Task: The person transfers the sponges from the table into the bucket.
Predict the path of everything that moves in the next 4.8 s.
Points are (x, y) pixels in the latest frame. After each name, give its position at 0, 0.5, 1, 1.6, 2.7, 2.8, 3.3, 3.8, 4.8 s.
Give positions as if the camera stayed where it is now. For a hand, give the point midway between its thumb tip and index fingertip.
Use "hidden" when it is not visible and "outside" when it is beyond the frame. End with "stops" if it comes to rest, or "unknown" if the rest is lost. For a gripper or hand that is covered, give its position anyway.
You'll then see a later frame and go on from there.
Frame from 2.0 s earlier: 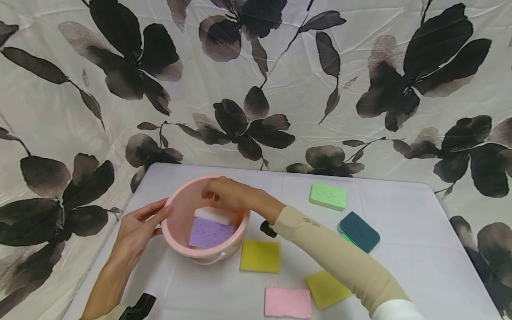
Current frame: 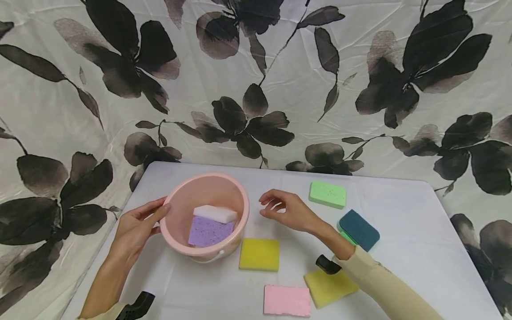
bright yellow sponge: (259, 254) (259, 254) (259, 255) (265, 259) (260, 228) (257, 223) (233, 207) (211, 205) (206, 229)
right hand: (253, 207) (253, 227) (252, 244) (261, 248) (263, 216) (260, 212) (238, 197) (215, 196) (201, 222)

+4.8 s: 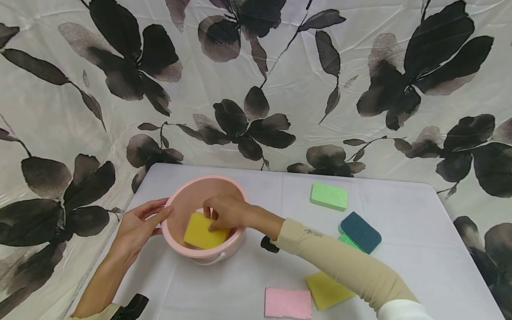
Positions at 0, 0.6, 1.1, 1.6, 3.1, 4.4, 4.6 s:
right hand: (202, 223) (205, 211) (220, 202) (242, 194) (324, 197) (351, 221) (352, 221)

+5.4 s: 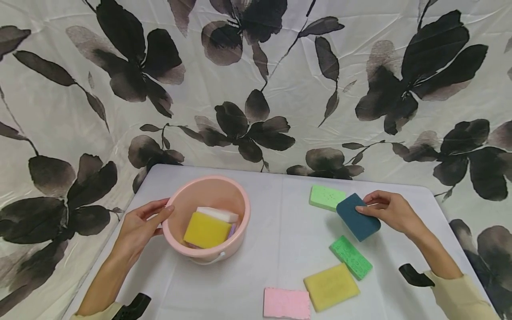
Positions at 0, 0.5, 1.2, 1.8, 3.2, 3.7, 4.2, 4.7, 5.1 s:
dark blue scouring sponge: (358, 217) (346, 207) (318, 192) (285, 185) (216, 212) (207, 225) stops
right hand: (351, 204) (340, 194) (315, 179) (282, 173) (211, 198) (197, 214) (198, 214) (220, 197) (241, 184)

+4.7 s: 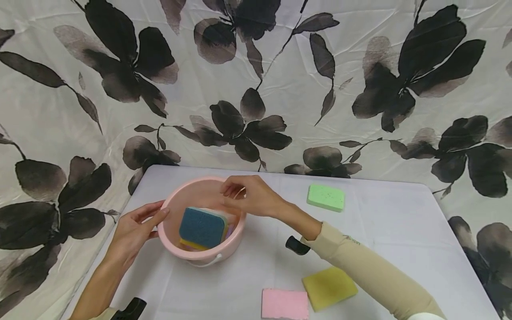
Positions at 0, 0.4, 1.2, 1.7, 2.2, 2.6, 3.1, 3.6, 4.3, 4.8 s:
light green sponge: (326, 198) (326, 198) (326, 198) (326, 198) (326, 198) (326, 198) (317, 194) (316, 196) (312, 202) (304, 200)
right hand: (215, 198) (237, 184) (279, 177) (298, 178) (310, 179) (316, 183) (318, 191) (319, 192) (319, 191) (312, 186)

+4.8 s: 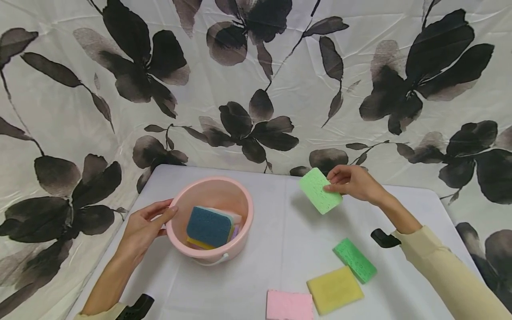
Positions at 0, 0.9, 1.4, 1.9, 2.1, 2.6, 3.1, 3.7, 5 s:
light green sponge: (321, 190) (291, 178) (269, 174) (243, 178) (234, 182) (223, 191) (217, 199) (220, 202) (222, 203)
right hand: (319, 185) (291, 172) (270, 169) (242, 172) (234, 175) (216, 188) (208, 197) (211, 196) (263, 191)

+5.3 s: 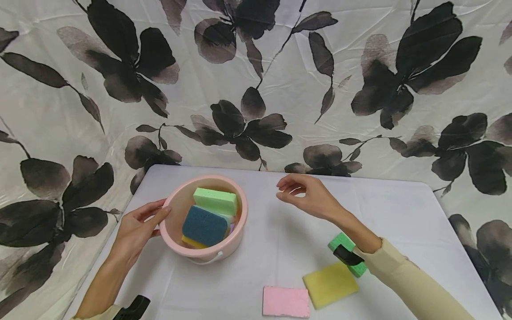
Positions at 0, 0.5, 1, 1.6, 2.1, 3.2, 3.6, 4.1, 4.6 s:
bright green narrow sponge: (348, 253) (348, 253) (348, 253) (348, 253) (349, 253) (331, 229) (315, 217) (289, 207) (263, 198)
right hand: (270, 192) (295, 201) (317, 214) (328, 233) (329, 239) (321, 210) (307, 198) (283, 188) (257, 178)

